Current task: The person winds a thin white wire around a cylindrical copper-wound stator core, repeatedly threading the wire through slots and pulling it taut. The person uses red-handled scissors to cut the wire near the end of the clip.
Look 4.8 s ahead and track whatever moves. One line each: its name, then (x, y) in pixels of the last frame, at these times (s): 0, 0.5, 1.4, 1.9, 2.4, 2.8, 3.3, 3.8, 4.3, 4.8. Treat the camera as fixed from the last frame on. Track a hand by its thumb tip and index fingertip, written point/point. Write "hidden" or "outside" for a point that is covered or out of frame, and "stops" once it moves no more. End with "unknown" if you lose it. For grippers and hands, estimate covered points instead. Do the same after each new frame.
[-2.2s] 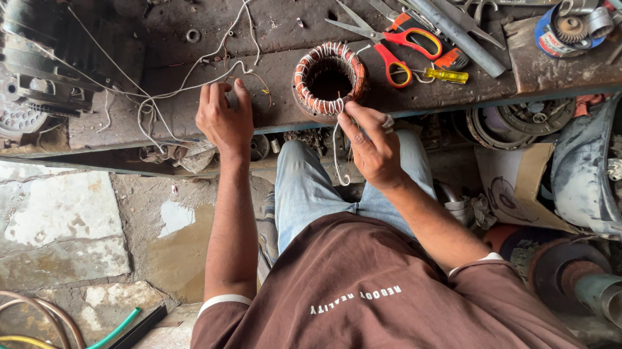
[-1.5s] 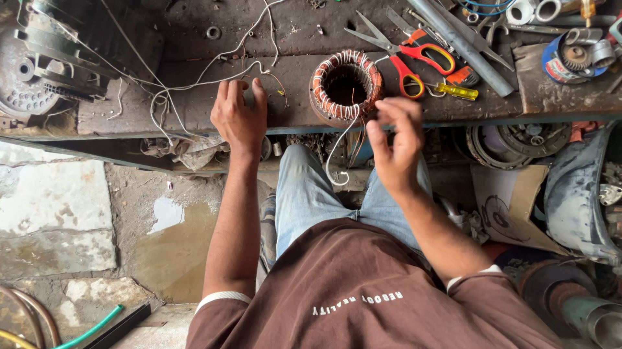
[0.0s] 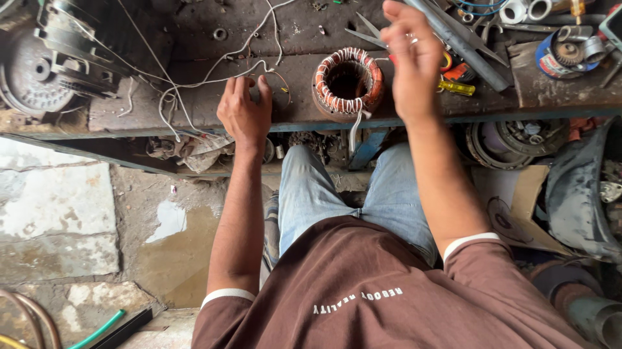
copper-wound stator core: (348, 83) (348, 83) (354, 83) (343, 94) (334, 94) stops
thin white binding wire: (355, 131) (402, 130) (381, 134) (375, 158) (349, 147) (344, 146) (345, 147) (357, 146) (363, 150) (341, 139)
left hand: (260, 76)/(252, 86) (262, 76)/(252, 85) (369, 120)/(362, 90) (351, 136)/(348, 104) (379, 213)/(377, 186) (371, 198)/(367, 194) (365, 194)/(363, 193) (343, 182)/(352, 186) (341, 154)/(347, 137) (334, 146)/(339, 133)
right hand: (395, 29)/(389, 35) (467, 135)/(464, 146) (383, 187)/(391, 186) (390, 208)/(400, 209) (383, 211)/(371, 203) (434, 172)/(411, 168) (387, 185)/(379, 182) (367, 195)/(370, 197) (383, 193)/(379, 192) (388, 156)/(387, 168)

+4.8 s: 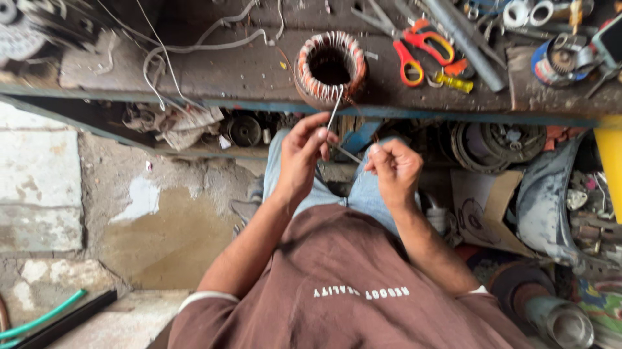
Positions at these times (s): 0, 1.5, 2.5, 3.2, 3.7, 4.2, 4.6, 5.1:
copper-wound stator core: (330, 69) (330, 69) (337, 70) (332, 62) (332, 70) (339, 60) stops
thin white binding wire: (330, 126) (329, 123) (344, 114) (334, 122) (333, 135) (334, 134) (322, 137) (324, 137)
left hand: (323, 133)/(328, 120) (318, 136)/(322, 123) (338, 79)/(324, 80) (351, 87)/(334, 84) (347, 75)/(332, 87) (363, 102)/(350, 59) (348, 108)/(342, 90) (349, 108)/(336, 95)
right hand: (375, 147)/(374, 159) (348, 141)/(361, 154) (357, 122)/(356, 112) (339, 128)/(349, 105) (381, 199)/(391, 184) (380, 200)/(388, 190) (382, 193)/(389, 186) (384, 187)/(388, 184)

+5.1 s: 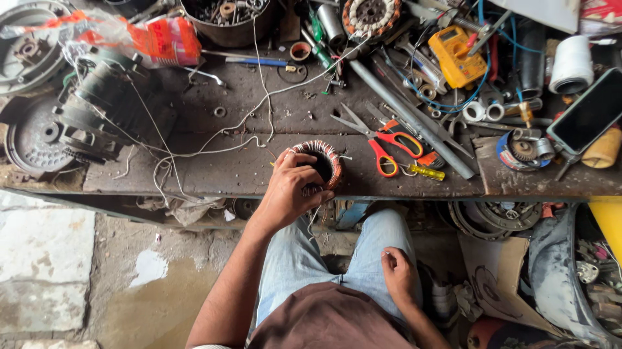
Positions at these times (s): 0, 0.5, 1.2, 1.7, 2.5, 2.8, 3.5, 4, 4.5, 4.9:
copper-wound stator core: (314, 166) (314, 170) (314, 174) (314, 174) (302, 179) (305, 172) (305, 167) (305, 165) (306, 163) (306, 176)
thin white binding wire: (311, 223) (318, 201) (319, 194) (336, 213) (339, 203) (342, 210) (333, 213) (332, 217) (325, 207) (329, 213)
left hand: (331, 197)/(319, 186) (316, 182)/(315, 184) (292, 116)/(291, 112) (373, 263)/(381, 268) (316, 204)/(308, 194) (322, 191)/(315, 186) (322, 197)/(316, 188) stops
right hand: (383, 254)/(386, 250) (384, 253)/(386, 250) (384, 253)/(385, 251) (374, 236)/(368, 233) (365, 222)/(359, 229) (373, 233)/(366, 242) (345, 217)/(338, 227) (343, 219)/(335, 229) (339, 212)/(330, 221) (347, 214)/(343, 227)

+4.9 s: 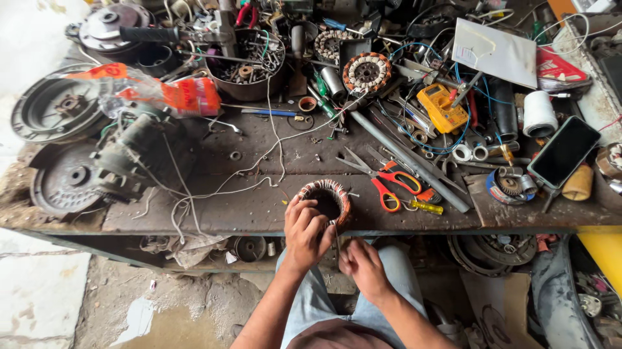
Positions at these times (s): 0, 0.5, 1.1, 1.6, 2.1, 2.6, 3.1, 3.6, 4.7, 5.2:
copper-wound stator core: (323, 205) (322, 203) (319, 212) (317, 195) (321, 198) (323, 197) (321, 192) (321, 189) (325, 199) (323, 201)
thin white binding wire: (337, 242) (342, 237) (346, 245) (337, 238) (338, 238) (337, 238) (337, 238) (340, 238) (340, 223) (344, 237)
left hand: (333, 226)/(326, 218) (327, 227)/(329, 212) outside (331, 213)/(320, 204) (331, 218)/(320, 210) (331, 218)/(322, 206) (332, 217)/(319, 207) (329, 222)/(320, 209) (330, 219)/(321, 206) (359, 290)/(360, 274)
right hand: (355, 243)/(351, 256) (366, 267)/(360, 278) (357, 290)/(349, 285) (346, 272)/(338, 273) (348, 258)/(343, 264) (353, 255)/(347, 262) (342, 249)/(343, 256) (339, 258)/(339, 260) (370, 223)/(371, 243) (378, 291)/(370, 300)

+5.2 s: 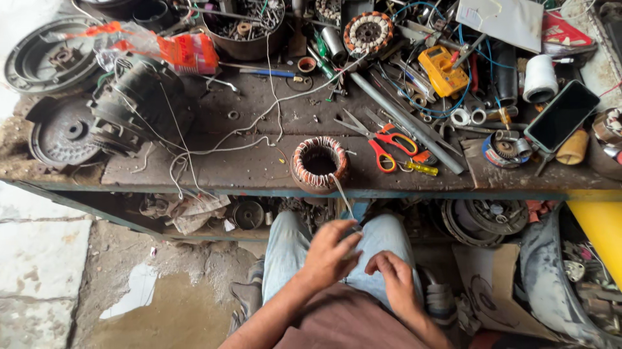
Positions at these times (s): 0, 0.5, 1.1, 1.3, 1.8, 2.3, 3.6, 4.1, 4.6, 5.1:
thin white binding wire: (344, 198) (344, 204) (342, 203) (344, 205) (341, 207) (342, 208) (364, 196) (351, 213) (337, 210) (330, 188)
left hand: (358, 250)/(359, 232) (350, 268)/(361, 252) (346, 257)/(346, 254) (339, 244)/(338, 244) (323, 228)/(324, 234) (320, 214)/(317, 219) (298, 148)/(290, 147) (315, 160)/(304, 153) (335, 189)/(328, 186) (328, 181)/(326, 174)
right hand: (377, 257)/(370, 266) (365, 260)/(363, 254) (345, 261)/(345, 248) (346, 255)/(345, 247) (342, 255)/(341, 249) (344, 250)/(341, 244) (388, 194)/(393, 202) (355, 225)/(360, 233) (357, 223)/(358, 223) (342, 252)/(341, 251)

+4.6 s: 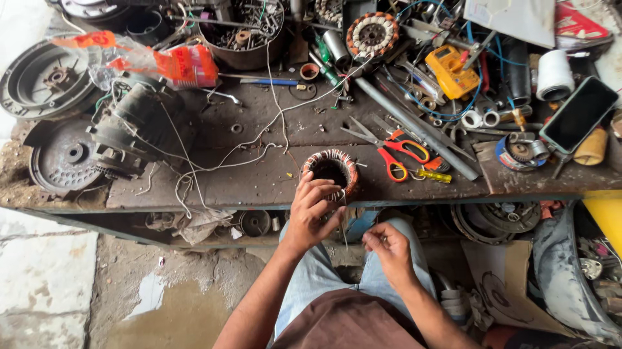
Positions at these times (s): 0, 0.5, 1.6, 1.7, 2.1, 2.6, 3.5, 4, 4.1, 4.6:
thin white binding wire: (345, 225) (337, 209) (341, 216) (340, 216) (337, 221) (337, 216) (336, 212) (337, 210) (336, 208) (371, 227)
left hand: (342, 210)/(335, 208) (334, 201)/(332, 195) (338, 205)/(337, 197) (338, 205)/(336, 197) (339, 206)/(337, 197) (337, 206)/(336, 197) (351, 230)/(335, 194) (351, 226)/(335, 194) (347, 219)/(334, 194) (342, 209)/(334, 195)
right hand: (367, 238)/(368, 237) (353, 268)/(352, 267) (366, 270)/(362, 254) (366, 265)/(363, 250) (335, 245)/(335, 227) (322, 267)/(318, 256) (323, 256)/(320, 249) (321, 234)/(320, 243) (327, 238)/(326, 247) (400, 233)/(396, 224)

